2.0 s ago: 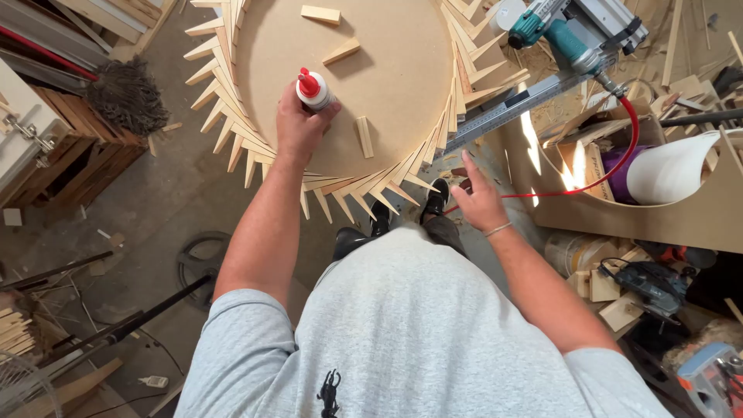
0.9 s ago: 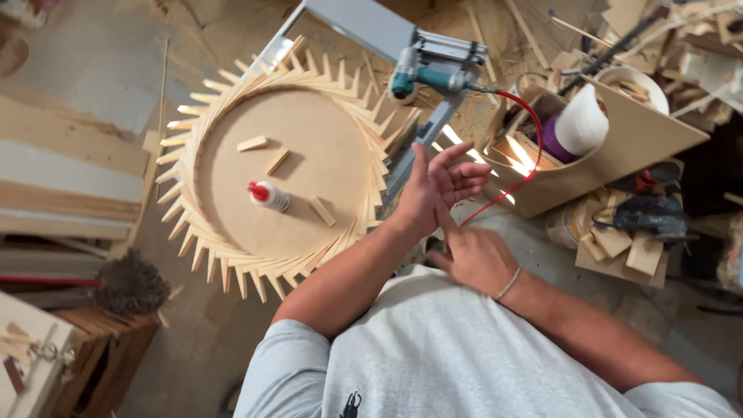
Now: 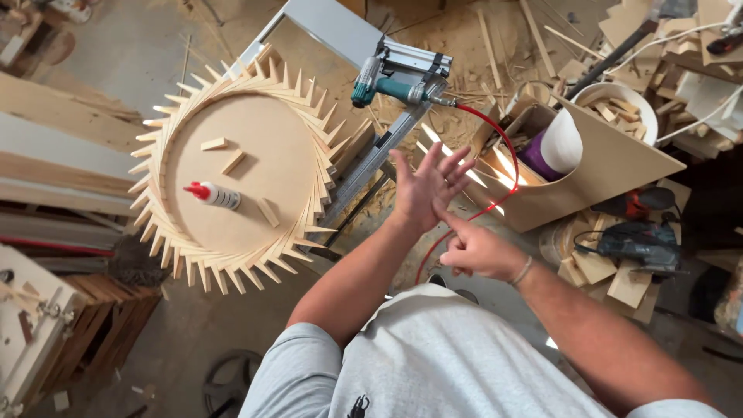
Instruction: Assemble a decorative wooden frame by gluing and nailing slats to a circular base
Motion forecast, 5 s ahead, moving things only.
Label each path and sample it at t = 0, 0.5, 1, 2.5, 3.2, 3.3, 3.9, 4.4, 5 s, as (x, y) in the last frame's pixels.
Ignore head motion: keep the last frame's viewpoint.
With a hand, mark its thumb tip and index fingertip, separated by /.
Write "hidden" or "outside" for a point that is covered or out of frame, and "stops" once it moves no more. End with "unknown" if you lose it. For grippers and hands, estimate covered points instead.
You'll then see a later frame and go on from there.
left hand: (383, 153)/(439, 140) (450, 204)/(477, 206) (413, 203)/(445, 195) (450, 257)/(445, 206) (392, 278)/(432, 320) (392, 281)/(427, 334) (428, 291)/(461, 330) (463, 304)/(483, 295) (335, 256)/(419, 222)
right hand: (444, 260)/(431, 213) (482, 241)/(446, 212) (427, 266)/(417, 203) (507, 226)/(437, 252) (465, 322)/(409, 258) (445, 348)/(406, 268) (464, 351)/(441, 246) (488, 363)/(439, 284) (441, 249)/(444, 278)

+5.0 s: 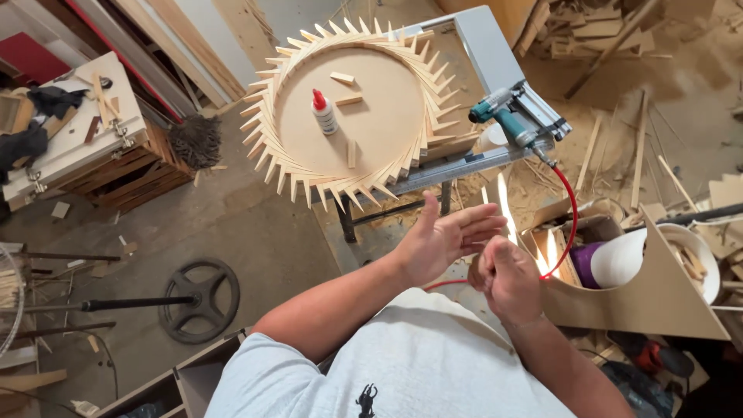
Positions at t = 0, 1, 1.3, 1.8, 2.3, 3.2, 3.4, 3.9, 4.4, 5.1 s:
tapered wooden slat: (352, 153) (352, 153) (352, 153) (352, 153) (352, 153) (352, 153) (352, 153) (374, 147) (434, 185) (440, 169)
left hand: (422, 189)/(498, 209) (465, 233)/(461, 227) (456, 240)/(454, 238) (451, 239)/(448, 244) (413, 190)/(434, 222) (399, 200)/(400, 197) (360, 165)/(353, 160) (377, 145)/(372, 138) (430, 173)/(425, 165) (429, 165)/(428, 166)
right hand: (504, 238)/(487, 267) (537, 259)/(463, 228) (521, 269)/(456, 231) (486, 288)/(456, 237) (463, 271)/(469, 302) (475, 226)/(478, 230) (464, 231)/(471, 255) (432, 196)/(431, 200) (434, 181)/(430, 189) (432, 173)/(430, 167)

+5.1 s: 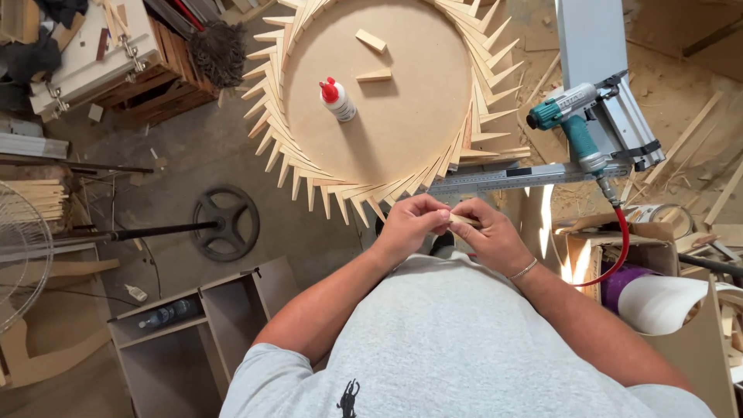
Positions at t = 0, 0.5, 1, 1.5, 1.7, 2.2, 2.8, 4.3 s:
tapered wooden slat: (461, 219) (466, 215) (462, 215) (463, 208) (465, 209) (465, 210) (464, 210) (461, 203)
right hand: (450, 222)/(451, 212) (459, 219)/(460, 208) (474, 211)/(469, 212) (479, 206)/(474, 205) (478, 208)/(474, 205) (473, 212)/(472, 205) (477, 209)/(477, 204) (470, 202)/(463, 200)

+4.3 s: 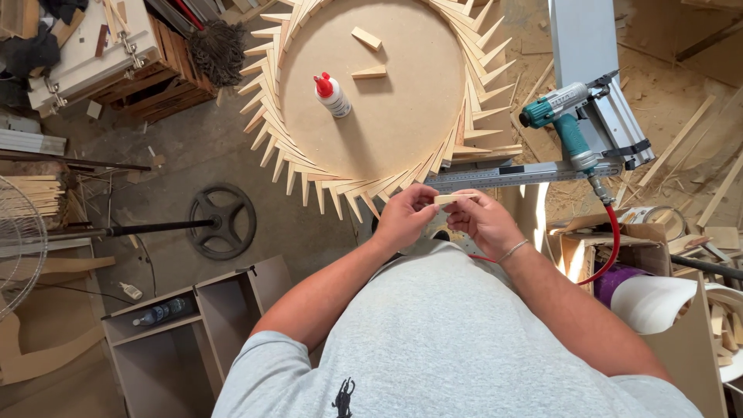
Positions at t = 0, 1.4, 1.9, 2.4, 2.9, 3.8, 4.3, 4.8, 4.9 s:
tapered wooden slat: (450, 199) (456, 167) (453, 167) (452, 167) (449, 179) stops
left hand: (437, 208)/(437, 194) (440, 175)/(431, 152) (438, 172)/(429, 153) (432, 153)/(431, 151) (433, 167)/(425, 164) (440, 155)/(428, 160) stops
right hand: (459, 198)/(453, 196) (458, 168)/(462, 171) (453, 167)/(457, 172) (446, 169)/(447, 175) (439, 178)/(437, 182) (442, 173)/(433, 186) (442, 171)/(433, 187) (445, 179)/(438, 187) (441, 174)/(436, 185)

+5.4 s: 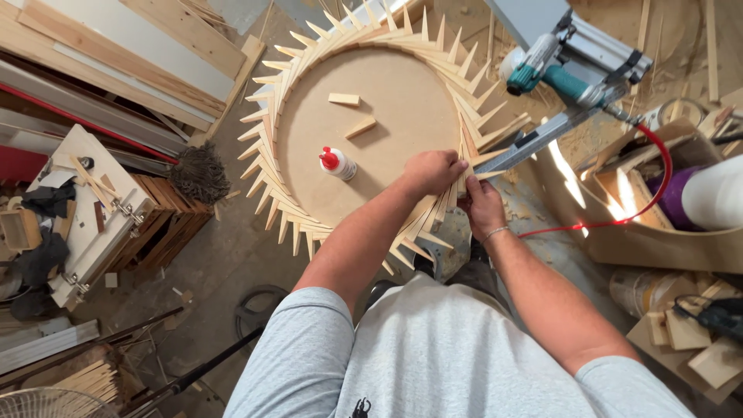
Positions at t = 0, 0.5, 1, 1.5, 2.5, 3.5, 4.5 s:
teal pneumatic nail gun: (555, 74) (555, 74) (555, 74) (555, 74) (555, 74) (555, 74) (541, 62)
left hand: (466, 164)/(454, 169) (470, 159)/(454, 164) (464, 154)/(449, 159) (468, 161)/(451, 159) (467, 157)/(454, 154) (472, 166)/(451, 166) (474, 173)/(451, 182)
right hand: (470, 174)/(468, 185) (460, 199)/(462, 171) (469, 159)/(460, 169) (463, 161)/(455, 170) (465, 165)/(456, 171) unknown

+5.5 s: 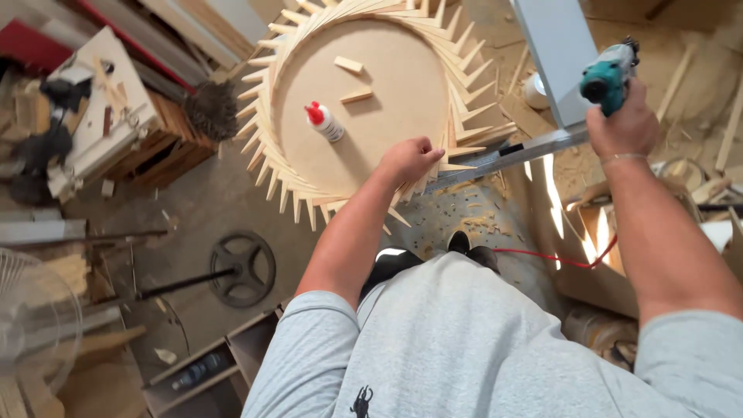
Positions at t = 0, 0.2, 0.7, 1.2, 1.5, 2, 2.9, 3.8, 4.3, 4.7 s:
tapered wooden slat: (356, 96) (356, 96) (356, 96) (356, 96) (356, 96) (356, 96) (356, 96) (356, 96) (392, 100) (412, 142)
teal pneumatic nail gun: (612, 79) (641, 147) (477, 247) (445, 232) (442, 230) (439, 228) (574, 173) (566, 62) (562, 69) (564, 71)
left hand: (442, 152)/(428, 161) (450, 157)/(426, 159) (448, 166)/(428, 155) (445, 164)/(426, 154) (444, 163)/(424, 154) (443, 163)/(422, 154) (445, 156)/(428, 158) (390, 110)/(384, 87) (390, 111)/(391, 101) (408, 146)/(397, 135)
right hand: (599, 112)/(621, 86) (608, 169)/(623, 171) (463, 249)/(467, 257) (439, 231)/(447, 227) (435, 226)/(444, 224) (426, 227)/(443, 219) (545, 197)/(605, 169) (566, 90)/(576, 49) (536, 102)/(580, 59) (544, 99)/(577, 74)

